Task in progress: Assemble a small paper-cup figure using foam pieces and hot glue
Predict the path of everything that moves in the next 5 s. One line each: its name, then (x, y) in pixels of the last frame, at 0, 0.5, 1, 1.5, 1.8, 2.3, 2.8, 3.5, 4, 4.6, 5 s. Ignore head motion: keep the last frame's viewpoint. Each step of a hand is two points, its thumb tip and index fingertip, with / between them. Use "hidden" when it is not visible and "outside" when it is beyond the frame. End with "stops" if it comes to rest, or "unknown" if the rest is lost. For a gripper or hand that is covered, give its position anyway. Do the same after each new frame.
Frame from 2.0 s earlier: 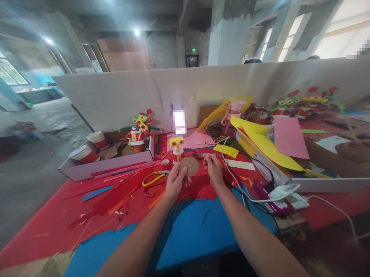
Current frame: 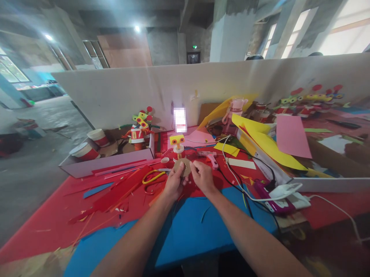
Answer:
left hand: (185, 163)/(187, 167) (184, 163)/(185, 167) (187, 165)/(186, 168) (187, 166)/(188, 169) (187, 167)/(187, 171) (188, 165)/(187, 168) (186, 164)/(186, 166) (184, 162)/(186, 166) (186, 166)/(185, 170) (191, 172)/(190, 167) (189, 171)/(189, 168)
right hand: (190, 163)/(197, 173) (193, 159)/(191, 170) (192, 163)/(199, 172) (189, 164)/(193, 171) (191, 167)/(193, 173) (191, 164)/(197, 171) (192, 162)/(189, 164) (190, 163)/(192, 170) (189, 168)/(191, 173) (188, 170)/(187, 169) (189, 168)/(194, 171)

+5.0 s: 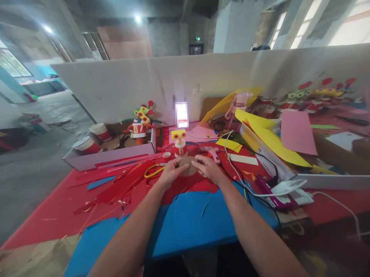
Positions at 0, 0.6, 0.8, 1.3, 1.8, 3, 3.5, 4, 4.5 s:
left hand: (190, 165)/(190, 162) (187, 162)/(187, 162) (188, 160)/(188, 162) (184, 157)/(184, 159) (186, 160)/(188, 163) (184, 157)/(184, 160) (185, 159)/(186, 162) (187, 159)/(187, 161) (182, 156)/(184, 159)
right hand: (191, 162)/(195, 166) (188, 162)/(193, 171) (190, 159)/(197, 169) (195, 155)/(195, 162) (188, 161)/(194, 169) (189, 161)/(189, 166) (189, 164)/(192, 166) (190, 160)/(194, 164) (193, 156)/(193, 162)

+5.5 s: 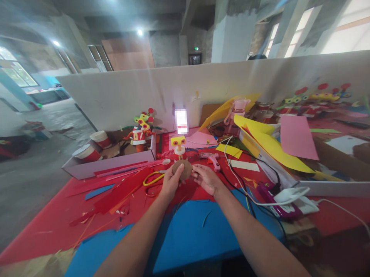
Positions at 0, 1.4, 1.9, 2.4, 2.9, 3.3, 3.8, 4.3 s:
right hand: (192, 167)/(194, 170) (189, 169)/(191, 177) (190, 167)/(196, 176) (197, 161)/(196, 168) (188, 169)/(193, 175) (189, 169)/(194, 177) (194, 163)/(196, 172) (189, 170)/(195, 176)

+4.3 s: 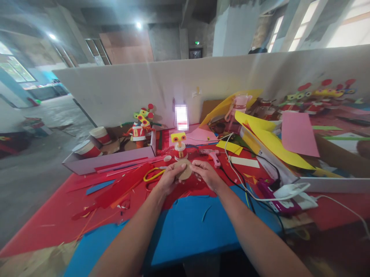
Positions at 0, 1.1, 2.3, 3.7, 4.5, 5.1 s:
round cardboard disc, brown with one white side: (184, 169) (190, 178) (192, 167) (188, 169) (190, 165) (188, 164)
left hand: (186, 165)/(189, 166) (193, 171)/(190, 174) (188, 164)/(188, 171) (186, 163)/(185, 167) (188, 166)/(188, 165) (185, 163)/(185, 163)
right hand: (188, 166)/(194, 172) (190, 165)/(199, 173) (191, 160)/(189, 163) (189, 164)/(185, 164) (196, 158)/(191, 163) (195, 160)/(197, 168)

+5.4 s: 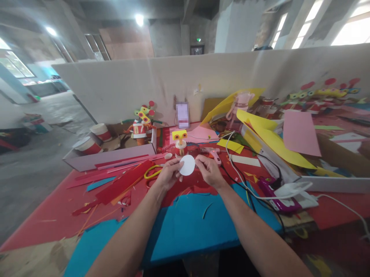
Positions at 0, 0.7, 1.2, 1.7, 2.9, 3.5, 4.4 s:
left hand: (185, 163)/(187, 162) (184, 159)/(182, 159) (190, 164)/(187, 162) (190, 166)/(188, 165) (185, 157)/(186, 165) (192, 167)/(194, 169) (185, 165)/(188, 168)
right hand: (195, 160)/(198, 169) (198, 156)/(195, 159) (193, 159)/(191, 159) (194, 157)/(193, 163) (189, 161)/(186, 160) (194, 160)/(191, 163) (191, 163)/(190, 166)

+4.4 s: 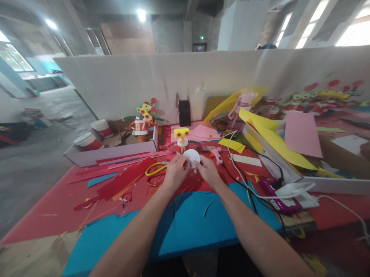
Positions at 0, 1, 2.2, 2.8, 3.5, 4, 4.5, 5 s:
round cardboard disc, brown with one white side: (191, 158) (192, 157) (199, 153) (195, 153) (216, 147) (194, 162) stops
left hand: (187, 163)/(190, 166) (189, 161)/(192, 161) (184, 158)/(186, 157) (197, 169)/(197, 171) (189, 162)/(193, 157) (187, 158)/(190, 160) (186, 160)/(187, 158) (189, 160)/(187, 160)
right hand: (193, 161)/(192, 164) (195, 160)/(195, 164) (201, 154)/(199, 154) (199, 154)/(195, 156) (219, 145)/(217, 149) (197, 155)/(195, 162) (197, 155)/(190, 161) (195, 155)/(191, 161)

